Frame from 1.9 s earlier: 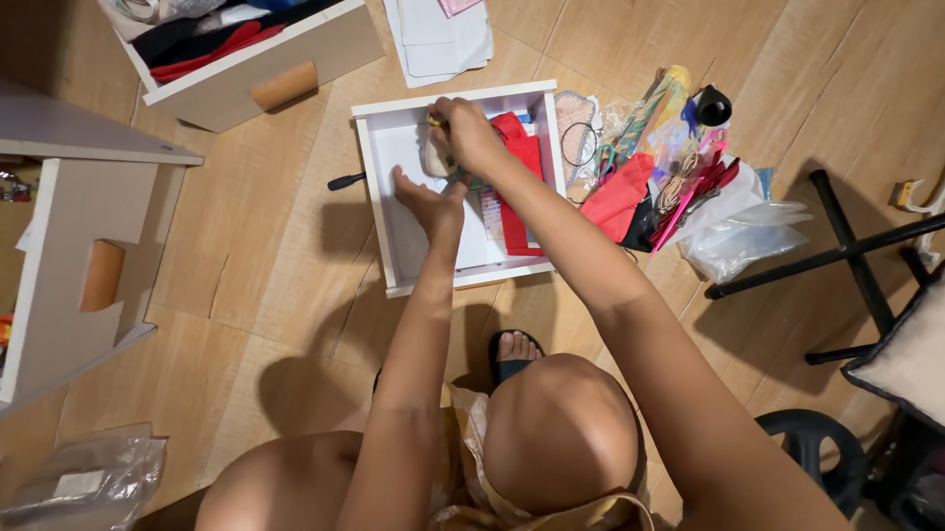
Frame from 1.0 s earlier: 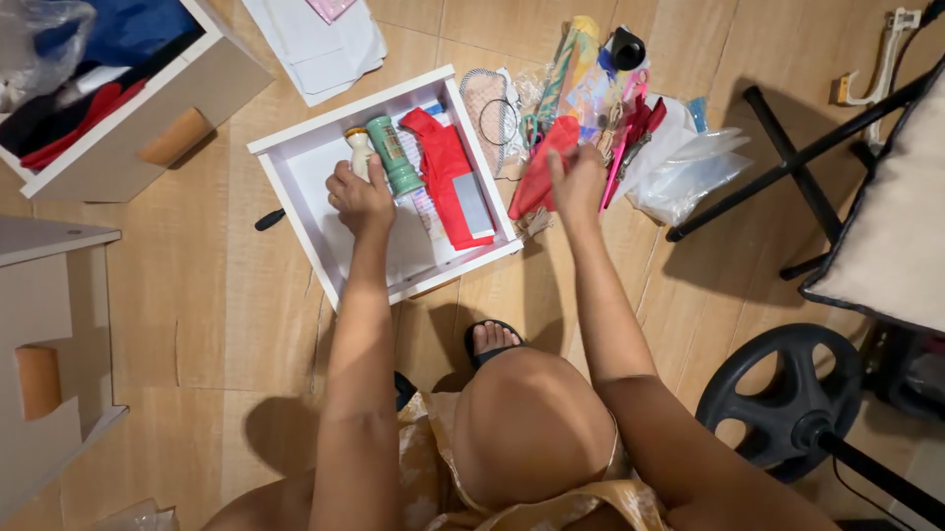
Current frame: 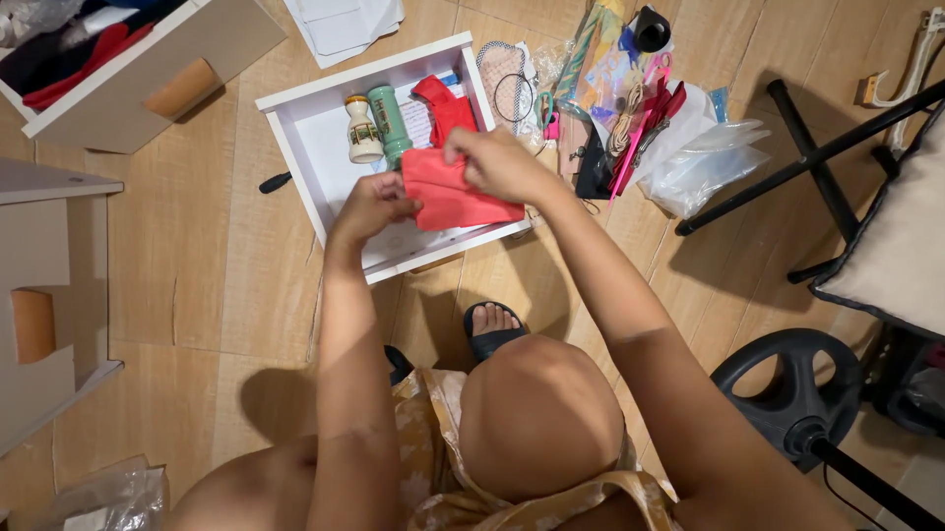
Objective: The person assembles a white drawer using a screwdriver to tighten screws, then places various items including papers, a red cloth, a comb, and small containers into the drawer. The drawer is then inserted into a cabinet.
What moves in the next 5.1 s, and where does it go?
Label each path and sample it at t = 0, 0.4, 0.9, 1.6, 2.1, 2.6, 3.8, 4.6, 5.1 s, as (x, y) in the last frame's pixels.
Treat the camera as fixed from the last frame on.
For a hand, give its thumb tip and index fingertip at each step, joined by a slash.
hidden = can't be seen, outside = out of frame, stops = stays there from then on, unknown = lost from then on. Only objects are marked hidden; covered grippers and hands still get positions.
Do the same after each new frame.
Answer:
pink comb with red ribbon: (647, 127) (652, 110) (683, 116) (435, 118) (445, 117) (438, 123) stops
bundle of beige cord: (626, 121) (626, 121) (626, 121) (626, 121) (631, 107) (469, 157) (398, 206) (401, 239) (396, 239)
colorful holographic pouch: (598, 56) (598, 56) (598, 56) (598, 56) (598, 56) (598, 56) (598, 56) (602, 51) (702, 56)
left hand: (420, 206)/(419, 190) (430, 207)/(406, 204) (436, 171)/(424, 175) (456, 169)/(432, 132) (469, 173)/(459, 133) (330, 146)/(333, 132) (333, 211)/(349, 176) (389, 227)/(384, 220) (386, 221)/(386, 208)
right hand: (473, 165)/(457, 154) (590, 148)/(617, 133) (644, 158)/(648, 146) (461, 182)/(471, 171) (622, 123)/(654, 107) (494, 181)/(485, 141) (432, 201)/(426, 187) (586, 116)/(606, 65) (701, 113)/(717, 86)

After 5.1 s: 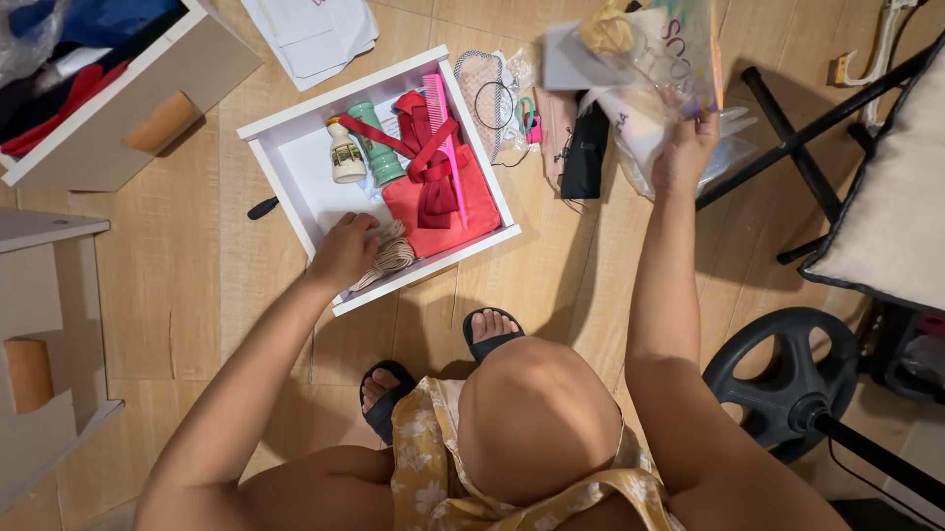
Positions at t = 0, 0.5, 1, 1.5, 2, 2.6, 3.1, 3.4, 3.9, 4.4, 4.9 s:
cream bottle with gold cap: (344, 152) (344, 152) (344, 152) (344, 152) (344, 152) (323, 127) (335, 141) (330, 137) (295, 159) stops
bundle of beige cord: (387, 254) (389, 243) (376, 249) (370, 243) (328, 252) stops
colorful holographic pouch: (676, 56) (687, 69) (427, 190) (253, 160) (171, 191) (206, 191) (251, 175) (294, 160) (275, 189) stops
small notepad with clear cover: (579, 59) (579, 59) (579, 59) (579, 59) (579, 59) (579, 59) (579, 59) (579, 59) (499, 84) (456, 118) (431, 114)
left hand: (376, 236)/(376, 224) (374, 238)/(375, 229) (369, 228)/(370, 222) (369, 256)/(369, 249) (310, 259)/(255, 234) (290, 201)/(272, 164) (312, 200)/(298, 162) (339, 195)/(317, 170) (364, 159)/(359, 161) (430, 127)/(433, 110) (447, 154)/(385, 95)
right hand: (679, 112)/(693, 85) (713, 103)/(714, 83) (463, 138)/(455, 130) (311, 96)/(303, 93) (262, 137)/(245, 148) (351, 180)/(315, 138) (362, 178)/(336, 137) (357, 173)/(323, 149) (518, 114)/(519, 95) (505, 155)/(515, 126) (475, 99)/(481, 80)

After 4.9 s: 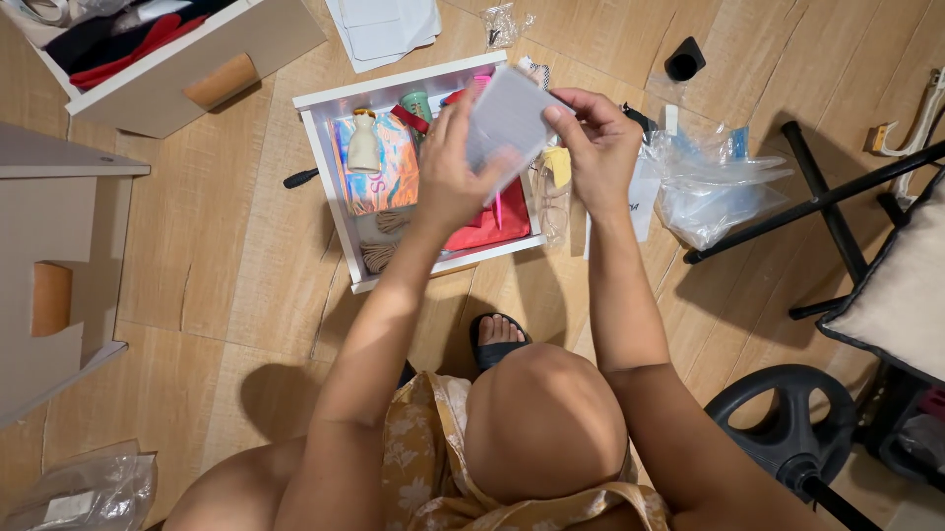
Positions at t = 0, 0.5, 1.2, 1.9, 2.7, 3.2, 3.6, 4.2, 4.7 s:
small notepad with clear cover: (511, 121) (503, 127) (502, 131) (482, 184) (478, 184) (485, 185) (487, 146) (442, 192) (409, 165)
left hand: (513, 162)/(467, 96) (488, 169)/(455, 88) (490, 175)/(461, 93) (458, 190)/(536, 160) (447, 123)/(528, 136) (439, 128)/(522, 134) (477, 183)/(489, 174) (410, 159)/(413, 155) (373, 131)/(384, 119)
right hand: (550, 114)/(558, 97) (575, 102)/(574, 105) (613, 84)/(602, 88) (567, 62)/(568, 37) (522, 121)/(517, 108) (509, 115)/(514, 117) (510, 86)/(511, 79) (473, 133)/(466, 117) (546, 152)/(546, 141)

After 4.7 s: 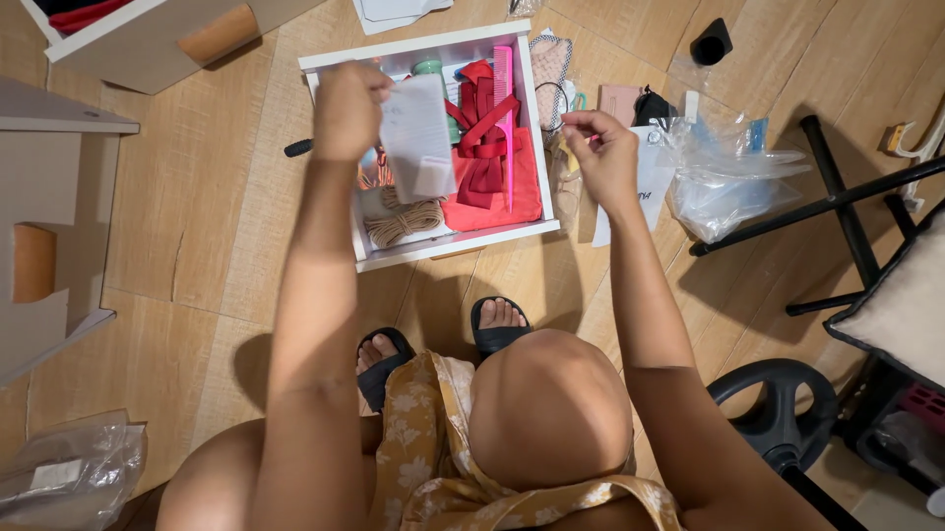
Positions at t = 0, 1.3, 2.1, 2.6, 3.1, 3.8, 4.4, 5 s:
cream bottle with gold cap: hidden (371, 90) (369, 111) (449, 103) (449, 103) hidden hidden (432, 117)
small notepad with clear cover: (418, 137) (434, 156) (409, 157) (405, 150) (405, 150) hidden hidden hidden
white Secosana dust bag: (647, 180) (647, 180) (647, 180) (660, 173) (654, 166) (462, 101) (341, 154) (398, 148)
left hand: (380, 98)/(392, 86) (395, 123)/(367, 108) (401, 126)/(368, 124) (493, 112)/(482, 95) (565, 168)/(572, 154) (398, 126)/(391, 90) (308, 182)/(312, 156) (369, 140)/(358, 121)
right hand: (562, 129)/(563, 117) (440, 146)/(450, 121) (418, 140)/(418, 124) (641, 192)/(704, 170) (638, 184)/(663, 174) (589, 138)/(604, 107) (417, 147)/(373, 87) (430, 145)/(416, 73)

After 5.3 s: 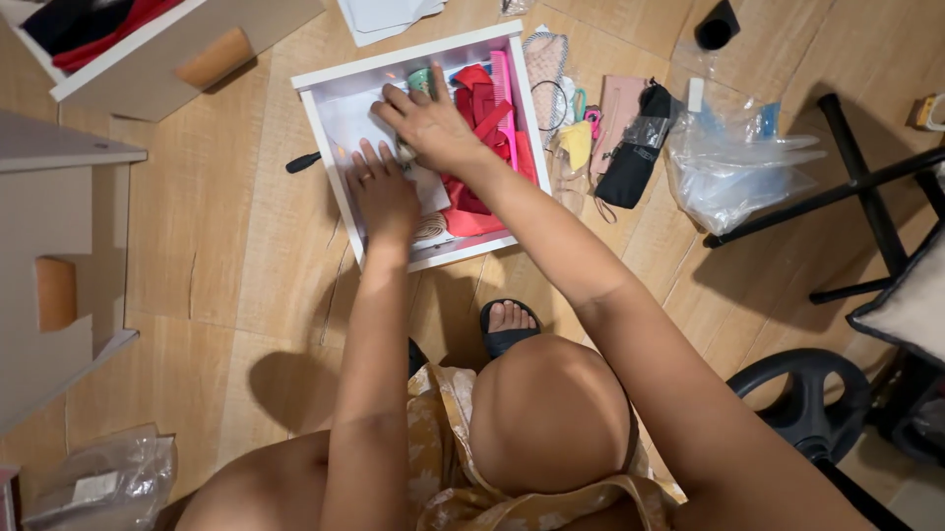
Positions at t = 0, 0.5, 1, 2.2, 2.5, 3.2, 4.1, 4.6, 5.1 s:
clear bag with yellow cloth: (573, 159) (573, 159) (614, 149) (374, 130) (376, 136) (377, 116) stops
black drawstring pouch: (636, 146) (636, 146) (636, 146) (636, 145) (636, 154) (360, 143) (351, 112) (348, 108) (373, 132)
bag of contact lens cases: (576, 103) (576, 103) (576, 103) (576, 103) (576, 103) (576, 103) (570, 96) (608, 73) (470, 204)
left hand: (409, 170)/(380, 134) (389, 156)/(371, 128) (500, 165)/(499, 149) (389, 185)/(376, 176) (418, 201)/(372, 168) (366, 213)/(365, 195) (412, 159)/(369, 129) (403, 159)/(368, 128) (426, 161)/(413, 145)
right hand: (413, 143)/(379, 103) (567, 149)/(594, 122) (621, 153)/(623, 151) (614, 164)/(656, 154) (635, 164)/(631, 156) (365, 173)/(376, 155) (573, 78)/(582, 66) (607, 79)/(623, 66) (461, 198)/(451, 171)

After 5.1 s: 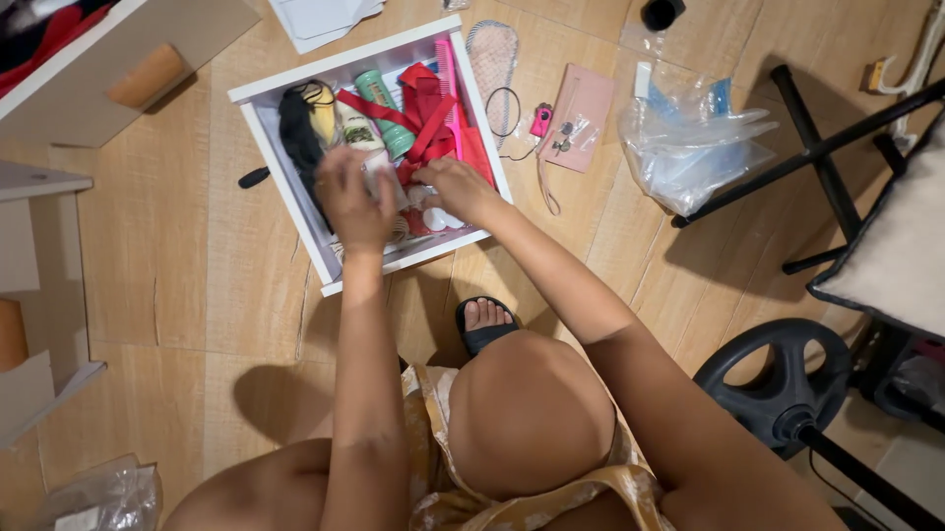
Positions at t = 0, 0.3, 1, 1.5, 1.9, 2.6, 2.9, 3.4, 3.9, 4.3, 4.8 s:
bag of contact lens cases: (437, 211) (452, 203) (455, 202) hidden hidden hidden hidden hidden hidden hidden hidden
pink wristlet wallet: (579, 117) (579, 117) (610, 117) (421, 198) (442, 194) stops
small bright pink gadget: (540, 119) (540, 119) (540, 119) (540, 119) (541, 111) (603, 122) (450, 180) (419, 204) (415, 204) (417, 207) hidden
bunch of clear zip bags: (691, 148) (691, 148) (691, 148) (691, 148) (691, 148) (691, 148) (691, 148) (691, 148) (700, 135) (712, 112) (532, 110)
small clear wrapper with white label: (642, 75) (642, 75) (642, 75) (642, 75) (642, 75) (642, 75) (642, 75) (642, 75) (587, 54) (587, 54) hidden
left hand: (387, 172)/(372, 157) (445, 214)/(438, 186) (442, 199)/(435, 183) (350, 167)/(344, 156) (420, 212)/(404, 181) (429, 203)/(406, 175) (444, 185)/(440, 163) (420, 194)/(396, 187) (416, 201)/(400, 183) (420, 194)/(403, 171) (470, 141)/(474, 89)
right hand: (428, 206)/(416, 179) (557, 137)/(581, 125) (592, 139)/(602, 117) (446, 203)/(419, 169) (524, 122)/(533, 91) (602, 130)/(611, 111) (470, 189)/(464, 163) (591, 146)/(602, 116) (632, 149)/(698, 133) (645, 139)/(670, 114) (534, 226)/(548, 198)

